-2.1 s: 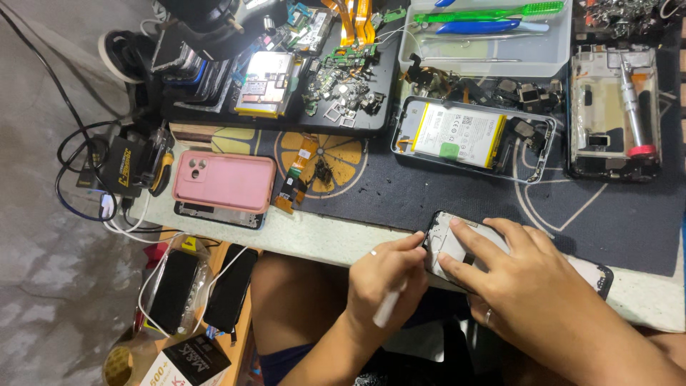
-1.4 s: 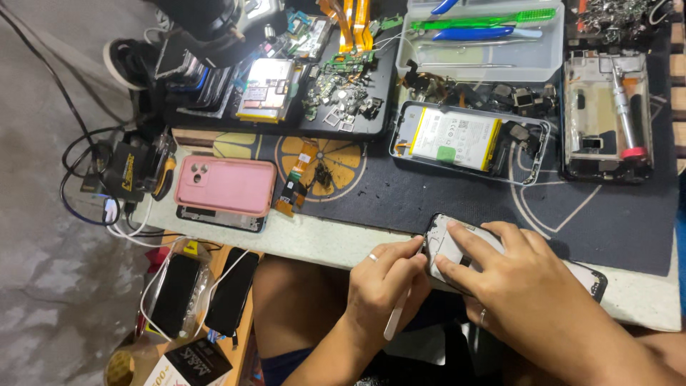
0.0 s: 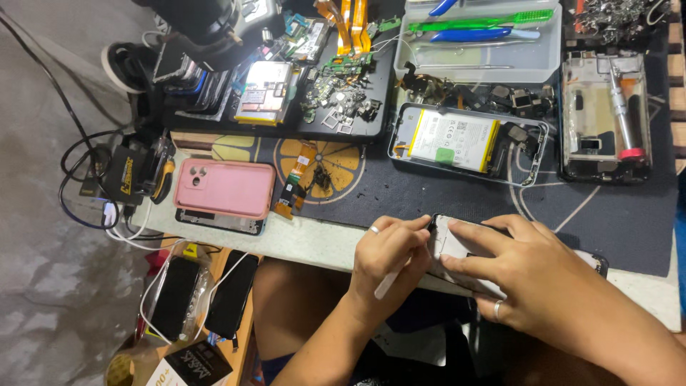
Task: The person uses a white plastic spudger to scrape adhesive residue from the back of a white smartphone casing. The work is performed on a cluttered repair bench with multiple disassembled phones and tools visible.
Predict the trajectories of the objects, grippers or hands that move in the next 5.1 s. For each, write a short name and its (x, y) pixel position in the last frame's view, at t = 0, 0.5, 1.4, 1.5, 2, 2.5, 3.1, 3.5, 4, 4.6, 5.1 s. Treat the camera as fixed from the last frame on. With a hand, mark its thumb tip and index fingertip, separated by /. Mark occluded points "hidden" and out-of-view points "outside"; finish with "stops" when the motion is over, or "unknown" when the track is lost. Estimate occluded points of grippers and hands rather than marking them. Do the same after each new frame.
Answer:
thin white spudger: (396, 272) (394, 268) (400, 289) (394, 294) (394, 285) (376, 278) (317, 238) (428, 243) (426, 241) (420, 233) (425, 322)
left hand: (425, 243)/(422, 237) (422, 245)/(420, 238) (424, 253)/(420, 248) (423, 255)/(420, 248) (422, 251)/(420, 247) (414, 255)/(412, 247) (353, 221)/(361, 224) (422, 245)/(426, 231) (418, 242)/(423, 233) (418, 239)/(414, 231) (414, 299)/(433, 286)
right hand: (482, 307)/(446, 264) (481, 301)/(447, 263) (462, 280)/(454, 242) (463, 282)/(452, 244) (465, 278)/(456, 241) (465, 276)/(453, 238) (466, 280)/(451, 240) (458, 287)/(445, 251) (463, 288)/(443, 248) stops

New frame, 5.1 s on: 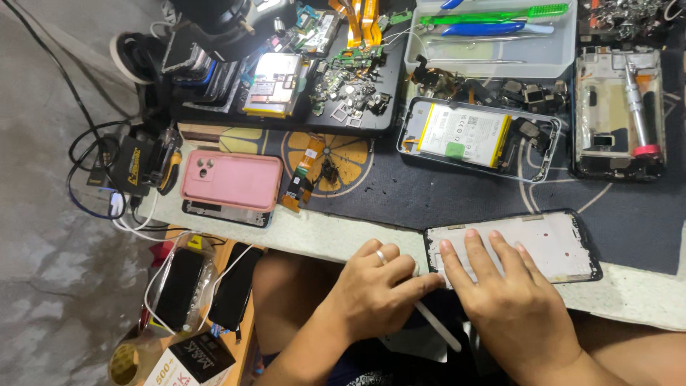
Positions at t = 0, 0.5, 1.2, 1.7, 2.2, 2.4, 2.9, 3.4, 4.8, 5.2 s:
thin white spudger: (428, 313) (419, 295) (407, 254) (439, 239) (458, 225) (421, 208) (338, 218) (329, 261) (363, 273) (374, 272)
left hand: (418, 290)/(437, 277) (411, 268)/(432, 261) (409, 243)/(414, 222) (422, 228)/(423, 226) (438, 220)/(437, 215) (405, 212)/(402, 202) (365, 208)/(379, 202) (372, 245)/(376, 231) (402, 247)/(401, 245) (411, 248)/(410, 244)
right hand: (468, 278)/(446, 236) (470, 279)/(444, 238) (469, 279)/(443, 239) (466, 276)/(454, 250) (466, 276)/(458, 250) (464, 277)/(446, 243) (461, 278)/(440, 242) (464, 283)/(435, 239) (464, 279)/(435, 243) (464, 277)/(433, 245)

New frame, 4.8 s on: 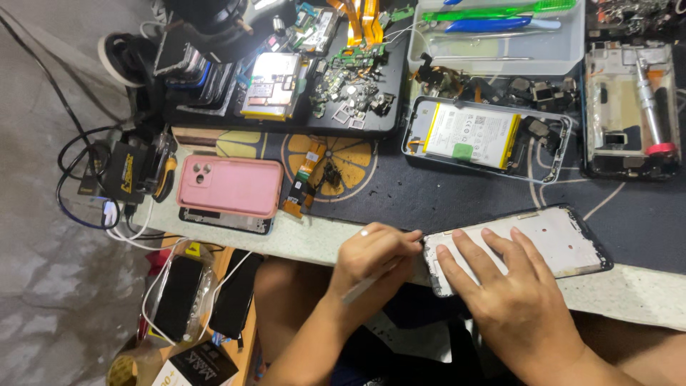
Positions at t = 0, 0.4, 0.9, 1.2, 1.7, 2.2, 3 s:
white smartphone casing with black rim: (517, 251) (514, 249) (510, 249) (501, 250) stops
thin white spudger: (372, 279) (383, 277) (392, 269) (363, 281) (377, 275) (411, 260) (398, 259)
left hand: (411, 251)/(410, 249) (420, 252)/(420, 248) (436, 249)/(432, 245) (400, 259)/(402, 253) (417, 252)/(420, 244) (458, 242)/(449, 240) (444, 244)/(439, 239)
right hand: (476, 282)/(445, 245) (476, 280)/(443, 247) (470, 287)/(452, 257) (459, 292)/(437, 259) (459, 297)/(442, 263) (460, 299)/(446, 261) (457, 302)/(453, 281)

